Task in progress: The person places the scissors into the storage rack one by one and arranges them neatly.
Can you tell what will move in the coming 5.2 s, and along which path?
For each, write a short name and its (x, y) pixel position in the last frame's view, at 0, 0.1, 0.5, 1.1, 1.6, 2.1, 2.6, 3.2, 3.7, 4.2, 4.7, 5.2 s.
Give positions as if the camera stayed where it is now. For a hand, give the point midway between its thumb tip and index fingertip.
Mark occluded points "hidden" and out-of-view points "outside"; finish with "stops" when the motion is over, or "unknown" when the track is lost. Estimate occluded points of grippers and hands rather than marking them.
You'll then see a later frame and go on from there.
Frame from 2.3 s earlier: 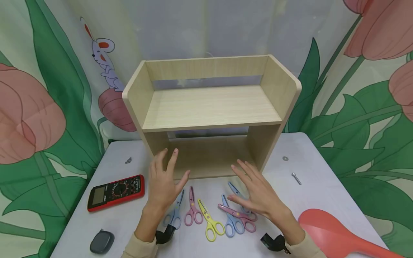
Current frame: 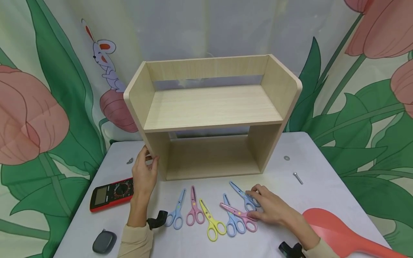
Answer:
blue scissors: (244, 196) (244, 196) (245, 197) (214, 179) (187, 130) (166, 114) (157, 115) stops
pink scissors: (239, 214) (239, 214) (239, 214) (239, 214) (239, 214) (239, 214) (239, 214) (239, 214) (239, 214) (239, 214) (240, 214) (237, 203)
right hand: (249, 205) (250, 205) (251, 206) (220, 191) (189, 144) (167, 123) (158, 120) (192, 133) (224, 177) (243, 211) (251, 225) (246, 216)

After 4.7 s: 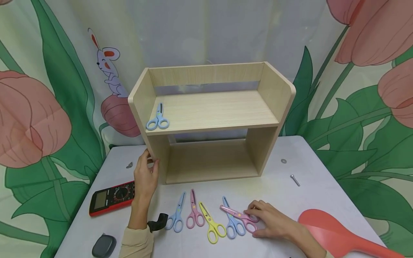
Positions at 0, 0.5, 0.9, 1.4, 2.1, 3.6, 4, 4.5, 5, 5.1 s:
pink scissors: (239, 216) (236, 205) (223, 185) (207, 139) (184, 116) (180, 116) stops
right hand: (250, 226) (245, 217) (231, 199) (211, 154) (185, 124) (218, 169) (228, 194) (231, 218) (235, 223) (236, 222)

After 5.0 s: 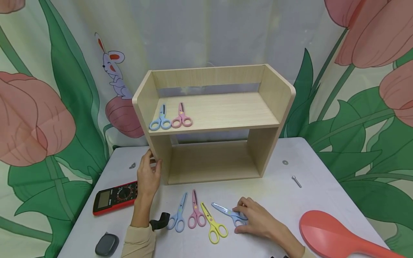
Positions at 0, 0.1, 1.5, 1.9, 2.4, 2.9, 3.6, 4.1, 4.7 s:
blue scissors: (230, 214) (230, 214) (218, 125) (210, 118) (203, 114) stops
right hand: (236, 223) (237, 222) (224, 134) (211, 125) (204, 120) (214, 131) (212, 199) (213, 229) (217, 227)

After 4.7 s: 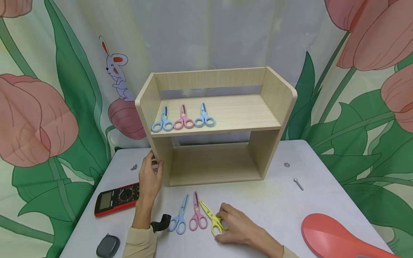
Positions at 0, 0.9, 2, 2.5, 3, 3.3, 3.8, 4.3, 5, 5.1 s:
yellow scissors: (214, 219) (218, 152) (223, 113) stops
pink scissors: (197, 213) (197, 213) (197, 213) (197, 213) (197, 213) (197, 213) (197, 212) (196, 207) (202, 190) (204, 185)
right hand: (218, 229) (221, 164) (224, 118) (225, 119) (210, 160) (198, 190) (195, 215) (200, 219) (204, 203) (206, 198)

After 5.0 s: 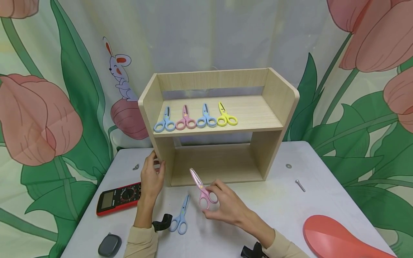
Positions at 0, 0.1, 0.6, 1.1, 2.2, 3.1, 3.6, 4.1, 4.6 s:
pink scissors: (203, 191) (205, 185) (229, 134) (247, 113) stops
blue scissors: (181, 216) (181, 216) (181, 216) (181, 216) (181, 216) (190, 204) (192, 205) (209, 181) (254, 134)
right hand: (206, 203) (207, 198) (232, 148) (249, 120) (189, 202) (194, 211) (197, 215) (213, 192) (256, 145)

